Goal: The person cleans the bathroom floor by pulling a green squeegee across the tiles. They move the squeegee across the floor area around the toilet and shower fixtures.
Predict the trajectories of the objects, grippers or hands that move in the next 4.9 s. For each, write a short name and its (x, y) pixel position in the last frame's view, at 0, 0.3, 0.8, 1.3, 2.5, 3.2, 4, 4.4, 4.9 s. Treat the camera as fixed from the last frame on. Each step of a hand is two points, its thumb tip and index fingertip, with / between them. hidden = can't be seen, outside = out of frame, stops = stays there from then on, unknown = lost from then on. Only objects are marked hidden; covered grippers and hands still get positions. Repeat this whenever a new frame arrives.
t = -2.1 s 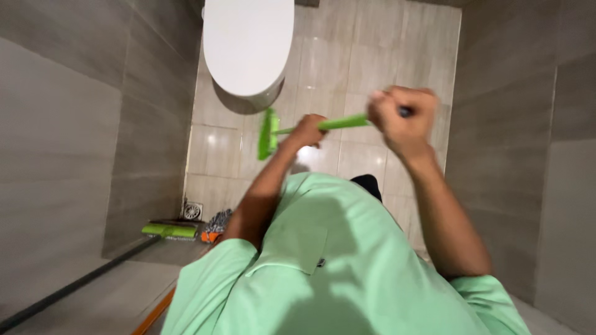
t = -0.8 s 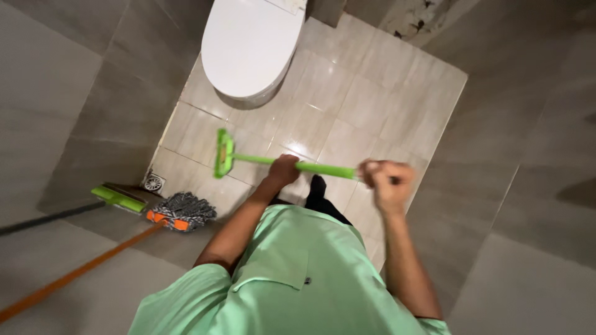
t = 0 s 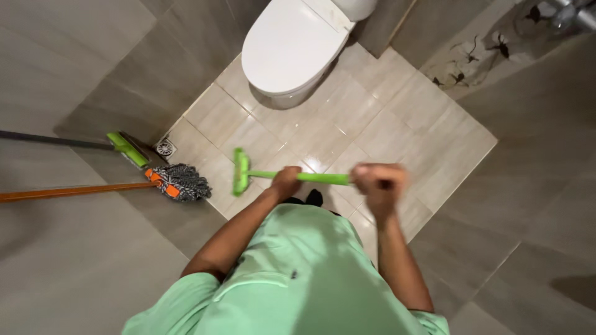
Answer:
green long-handled squeegee brush: (308, 177) (327, 173) (355, 175) (349, 187) (384, 215) (413, 186) (443, 182) (595, 177) (524, 143)
left hand: (303, 175)/(300, 177) (325, 174)/(323, 177) (347, 174)/(348, 172) (339, 186)/(337, 186) (377, 209)/(379, 204) (394, 177)/(389, 179) (417, 181)/(411, 177) (531, 186)/(530, 187) (474, 157)/(474, 158)
right hand: (363, 165)/(371, 190) (383, 167)/(401, 196) (423, 168)/(432, 196) (458, 213)/(465, 229) (462, 264)/(456, 286) (527, 218)/(514, 241) (559, 207)/(538, 220) outside outside

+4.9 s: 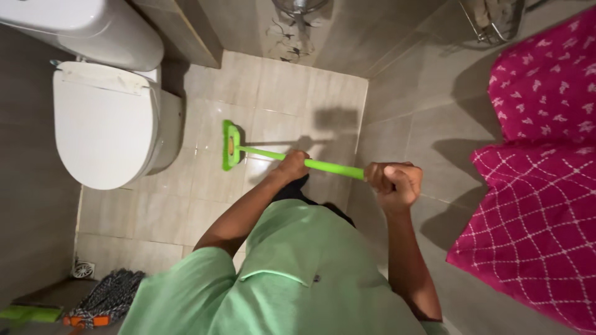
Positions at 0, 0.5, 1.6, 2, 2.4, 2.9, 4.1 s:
green long-handled squeegee brush: (314, 165) (346, 163) (312, 140) (373, 133) (315, 123) (352, 118) (297, 112)
left hand: (311, 164)/(314, 163) (335, 163)/(337, 160) (309, 140)/(306, 140) (363, 137)/(357, 135) (315, 129)/(308, 123) (344, 121)/(340, 121) (294, 114)/(294, 112)
right hand: (395, 172)/(397, 192) (448, 181)/(446, 203) (383, 138)/(381, 151) (433, 135)/(440, 157) (390, 116)/(392, 135) (407, 110)/(416, 129) (346, 118)/(356, 128)

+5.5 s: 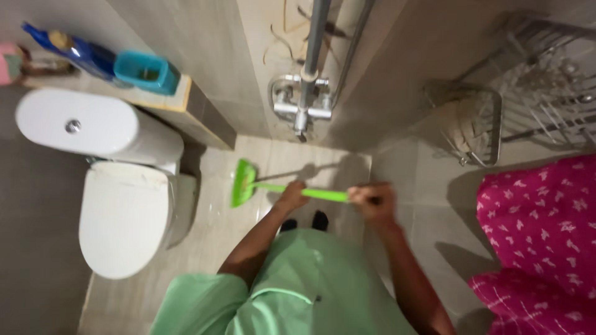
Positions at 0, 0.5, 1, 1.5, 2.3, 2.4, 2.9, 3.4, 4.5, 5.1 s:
green long-handled squeegee brush: (310, 193) (294, 183) (342, 194) (360, 197) (320, 195) (327, 196) (300, 227) (357, 249) outside outside
left hand: (310, 194)/(310, 188) (297, 184)/(298, 181) (334, 196)/(338, 192) (351, 197)/(352, 193) (321, 206)/(316, 189) (329, 203)/(326, 196) (301, 229)/(302, 226) (346, 238)/(344, 239) (371, 311)/(375, 306) (351, 311)/(353, 310)
right hand: (353, 191)/(355, 201) (346, 197)/(349, 204) (410, 218)/(425, 238) (411, 218)/(421, 236) (361, 200)/(355, 202) (372, 208)/(377, 217) (334, 265)/(342, 273) outside outside outside

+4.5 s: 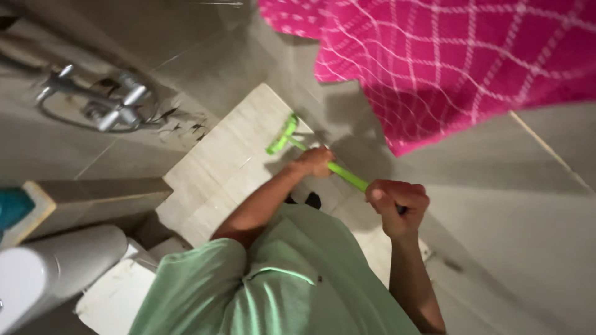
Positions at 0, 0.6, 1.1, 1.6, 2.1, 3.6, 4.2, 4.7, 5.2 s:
green long-handled squeegee brush: (337, 169) (332, 188) (304, 181) (344, 224) (426, 319) outside outside outside outside
left hand: (328, 172)/(331, 166) (324, 188)/(326, 186) (300, 186)/(301, 182) (333, 218)/(338, 218) (402, 297)/(397, 294) outside outside outside outside
right hand: (375, 188)/(380, 207) (360, 215)/(358, 233) (342, 225)/(331, 242) (415, 310)/(402, 322) outside outside outside outside outside

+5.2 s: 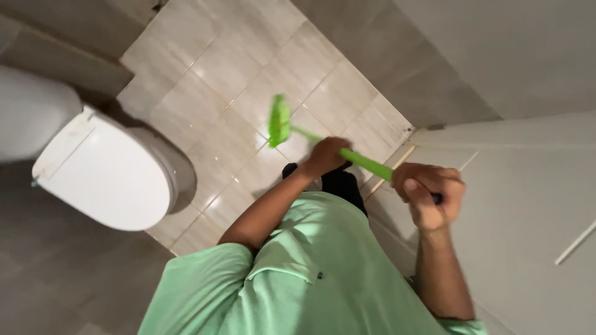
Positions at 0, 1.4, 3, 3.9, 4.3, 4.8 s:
green long-handled squeegee brush: (352, 156) (345, 175) (434, 125) (361, 172) (284, 161) (258, 171)
left hand: (346, 158)/(345, 153) (338, 173)/(341, 170) (399, 135)/(401, 134) (347, 166)/(344, 166) (296, 152)/(289, 157) (268, 163)/(268, 165)
right hand: (410, 185)/(417, 198) (418, 203)/(432, 221) (589, 132)/(589, 150) (461, 211)/(476, 216) (317, 167)/(330, 184) (302, 187)/(315, 200)

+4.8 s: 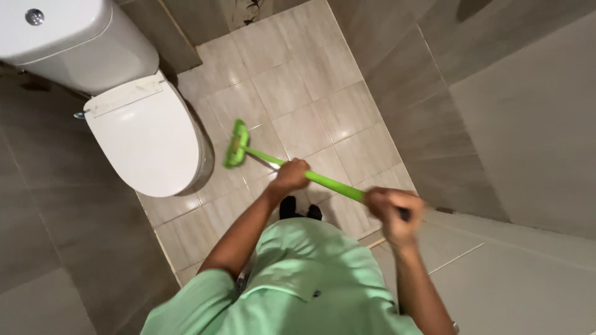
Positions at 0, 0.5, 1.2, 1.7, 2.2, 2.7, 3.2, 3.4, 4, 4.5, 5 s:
green long-handled squeegee brush: (316, 178) (380, 214) (352, 211) (315, 215) (322, 187) (295, 145) (370, 122) (362, 108) (412, 60) (355, 28) outside
left hand: (310, 178)/(308, 179) (369, 211)/(364, 210) (339, 206)/(336, 211) (307, 209)/(305, 212) (313, 184)/(311, 185) (292, 153)/(288, 152) (358, 139)/(360, 139) (344, 127)/(344, 128) (383, 86)/(379, 87) (341, 61)/(342, 58) (369, 13)/(371, 12)
right hand: (386, 197)/(389, 213) (439, 269)/(456, 290) (428, 242)/(450, 254) (368, 228)/(382, 241) (374, 201)/(375, 211) (350, 147)/(352, 157) (419, 118)/(439, 144) (451, 108)/(451, 133) (512, 26)/(499, 48) outside/(430, 11) outside

